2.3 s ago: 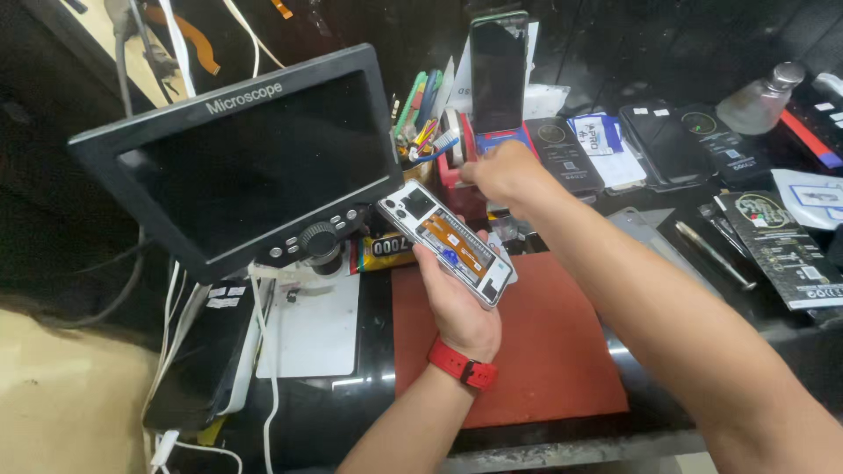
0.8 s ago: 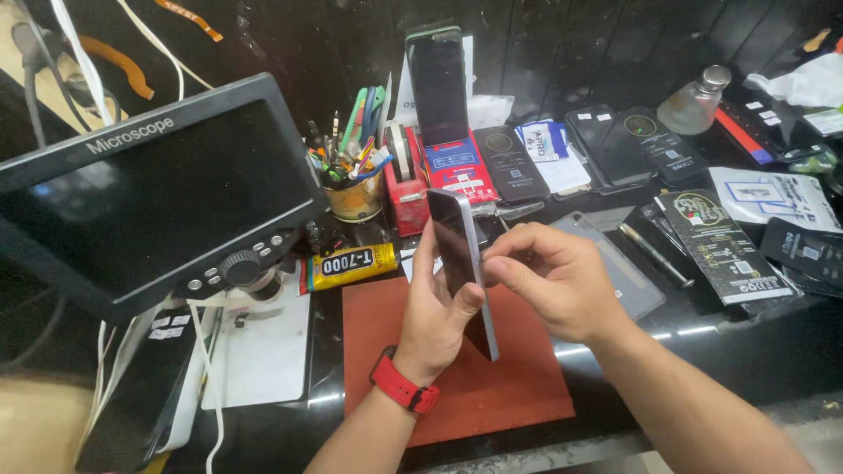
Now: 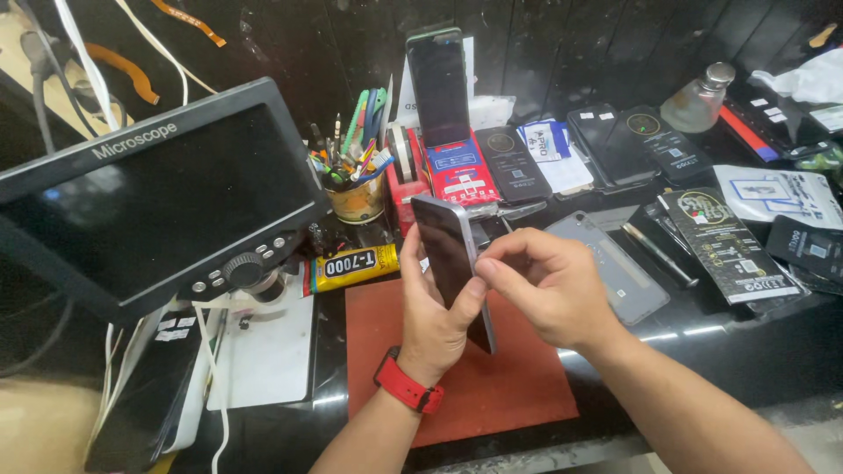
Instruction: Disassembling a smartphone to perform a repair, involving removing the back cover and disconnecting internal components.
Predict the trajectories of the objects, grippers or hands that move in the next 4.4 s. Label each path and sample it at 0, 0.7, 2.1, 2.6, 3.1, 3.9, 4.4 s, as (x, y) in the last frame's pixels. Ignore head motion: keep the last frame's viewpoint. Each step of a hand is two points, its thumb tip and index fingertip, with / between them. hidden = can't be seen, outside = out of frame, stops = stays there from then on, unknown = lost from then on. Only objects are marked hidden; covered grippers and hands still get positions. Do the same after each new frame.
smartphone with back cover removed: (453, 271) (432, 260) (481, 267) (488, 269) (492, 266) (498, 277) (506, 273)
left hand: (487, 282)/(421, 219) (452, 262)/(401, 227) (473, 281)/(429, 243) (484, 279)/(439, 246) (476, 278)/(446, 240) (458, 284)/(446, 239) (470, 280)/(469, 238)
right hand: (489, 264)/(484, 262) (471, 318)/(474, 220) (527, 279)/(505, 239) (530, 278)/(501, 249) (521, 269)/(495, 250) (519, 266)/(482, 258) (526, 266)/(486, 250)

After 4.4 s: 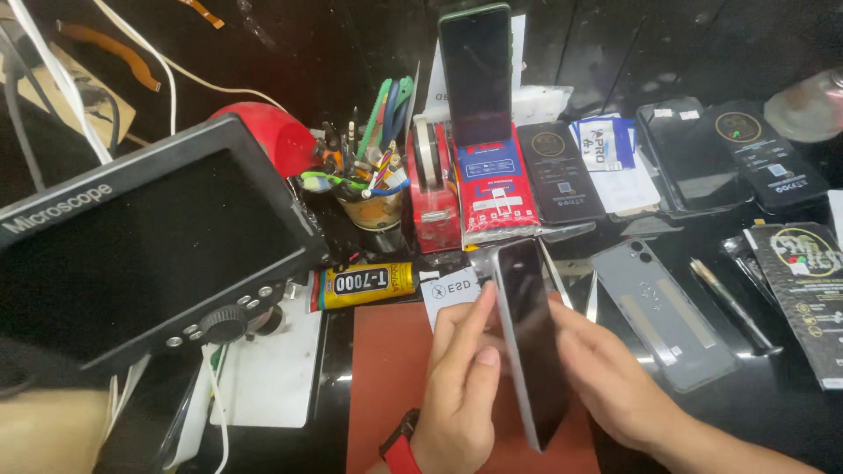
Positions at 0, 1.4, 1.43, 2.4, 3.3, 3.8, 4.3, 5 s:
left hand: (484, 353)/(490, 292) (468, 360)/(468, 363) (467, 360)/(468, 362) (470, 365)/(475, 359) (464, 361)/(482, 352) (464, 360)/(484, 343) (461, 357)/(472, 356) (479, 365)/(489, 333)
right hand: (557, 339)/(510, 299) (524, 379)/(566, 279) (524, 379)/(566, 279) (523, 376)/(571, 284) (523, 372)/(566, 289) (523, 366)/(560, 288) (519, 370)/(560, 285) (522, 377)/(559, 287)

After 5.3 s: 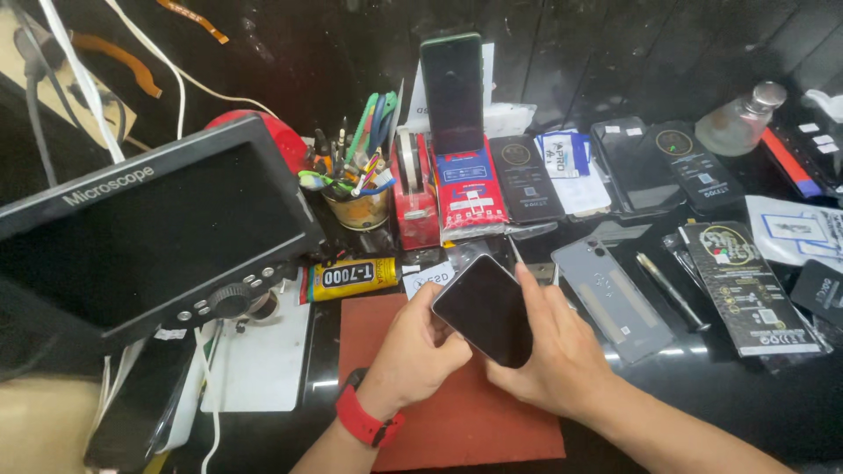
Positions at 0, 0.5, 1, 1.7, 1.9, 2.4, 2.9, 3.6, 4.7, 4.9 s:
smartphone with back cover removed: (491, 312) (492, 308) (509, 314) (534, 301) (538, 297) (545, 293) (553, 290) (489, 279) (421, 263) (425, 265)
small SIM card tray: (474, 201) (474, 201) (474, 201) (474, 201) (474, 201) (474, 201) (474, 201) hidden (567, 231) (585, 263)
left hand: (469, 336)/(472, 295) (473, 346)/(491, 330) (504, 375)/(495, 373) (495, 386)/(511, 361) (502, 383)/(516, 345) (504, 382)/(514, 334) (519, 375)/(510, 331) (483, 319)/(469, 263) (419, 299)/(422, 265) (422, 300)/(423, 266)
right hand: (494, 353)/(524, 267) (480, 356)/(531, 265) (521, 321)/(514, 305) (542, 295)/(528, 283) (547, 290)/(532, 279) (556, 284)/(539, 266) (570, 280)/(550, 267) (513, 284)/(492, 252) (558, 219)/(562, 214) (578, 249)/(578, 246)

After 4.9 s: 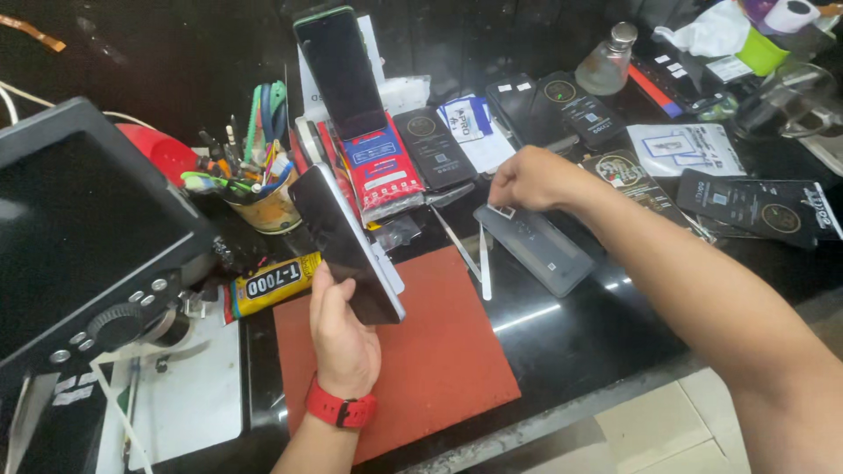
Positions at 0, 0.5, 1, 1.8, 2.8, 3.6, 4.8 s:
smartphone with back cover removed: (346, 245) (347, 245) (349, 242) (346, 240) (441, 215) (497, 246) (498, 239)
metal tweezers: (474, 258) (474, 258) (443, 250) (389, 235) (414, 234) stops
left hand: (351, 280)/(346, 247) (351, 279)/(343, 243) (350, 280)/(342, 246) (346, 275)/(339, 245) (423, 303)/(434, 275) (464, 322)/(445, 313) (457, 327)/(485, 309)
right hand: (494, 200)/(494, 198) (481, 240)/(485, 235) (450, 228)/(448, 218) (398, 229)/(393, 220) (446, 226)/(435, 219) (493, 274)/(480, 242) (483, 264)/(481, 264)

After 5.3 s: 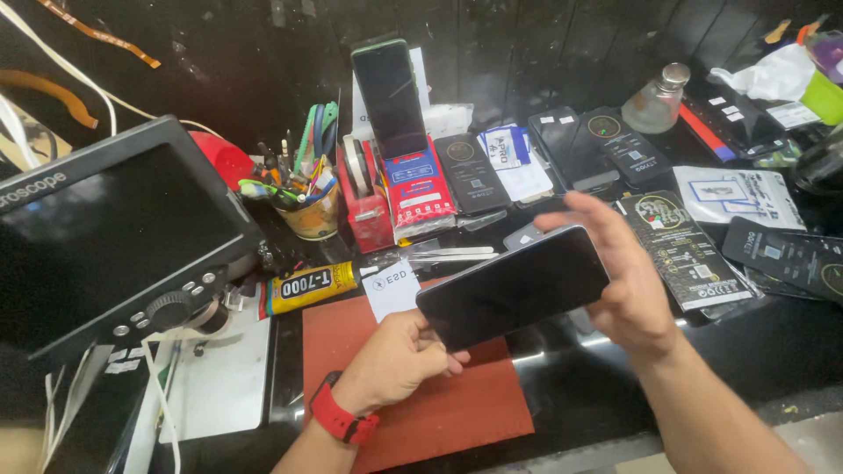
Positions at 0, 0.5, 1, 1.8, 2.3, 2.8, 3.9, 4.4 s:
smartphone with back cover removed: (512, 288) (487, 301) (483, 292) (452, 315) (471, 343) (470, 326) (512, 288) (426, 321)
left hand: (450, 361)/(473, 327) (440, 361)/(458, 340) (423, 341)/(411, 336) (399, 322)/(400, 296) (432, 341)/(425, 303) (465, 371)/(448, 306) (483, 378)/(460, 294) (389, 293)/(451, 274)
right hand: (617, 294)/(568, 197) (523, 326)/(501, 248) (504, 323)/(503, 240) (460, 309)/(449, 279) (446, 302)/(433, 280) (465, 279)/(454, 259) (532, 243)/(523, 226) (452, 380)/(456, 374)

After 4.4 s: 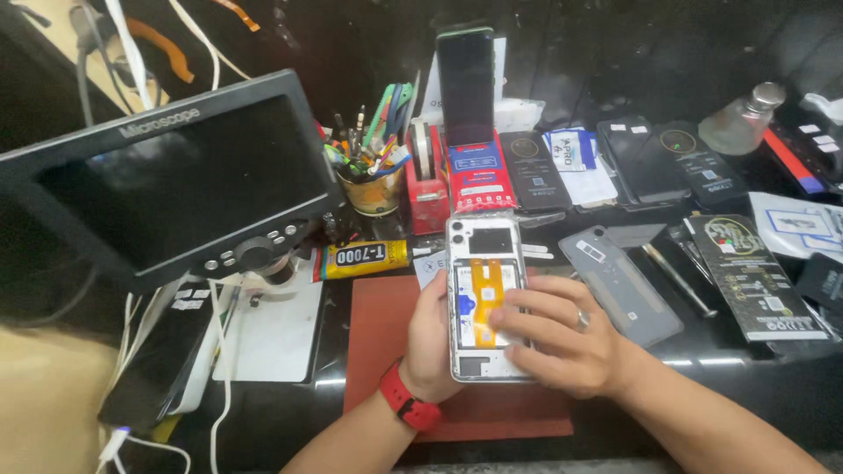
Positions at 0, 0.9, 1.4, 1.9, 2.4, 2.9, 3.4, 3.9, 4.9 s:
smartphone with back cover removed: (487, 299) (466, 288) (467, 288) (477, 294) (466, 287) (435, 261) (486, 298) (494, 301) (505, 304)
metal pen-shaped repair tool: (678, 279) (678, 279) (678, 279) (678, 279) (687, 249) (694, 221) (572, 275) (572, 275) (568, 284)
left hand: (450, 269)/(513, 258) (421, 267)/(494, 255) (419, 265)/(492, 253) (433, 267)/(501, 259) (422, 257)/(486, 253) (390, 241)/(453, 220) (451, 273)/(507, 269) (461, 275)/(517, 270) (489, 273)/(518, 255)
right hand: (514, 356)/(518, 351) (492, 364)/(484, 340) (500, 362)/(485, 338) (511, 348)/(511, 312) (583, 246)/(576, 232) (674, 272)/(670, 253) (569, 291)/(566, 279) (565, 286)/(562, 275) (552, 306)/(563, 257)

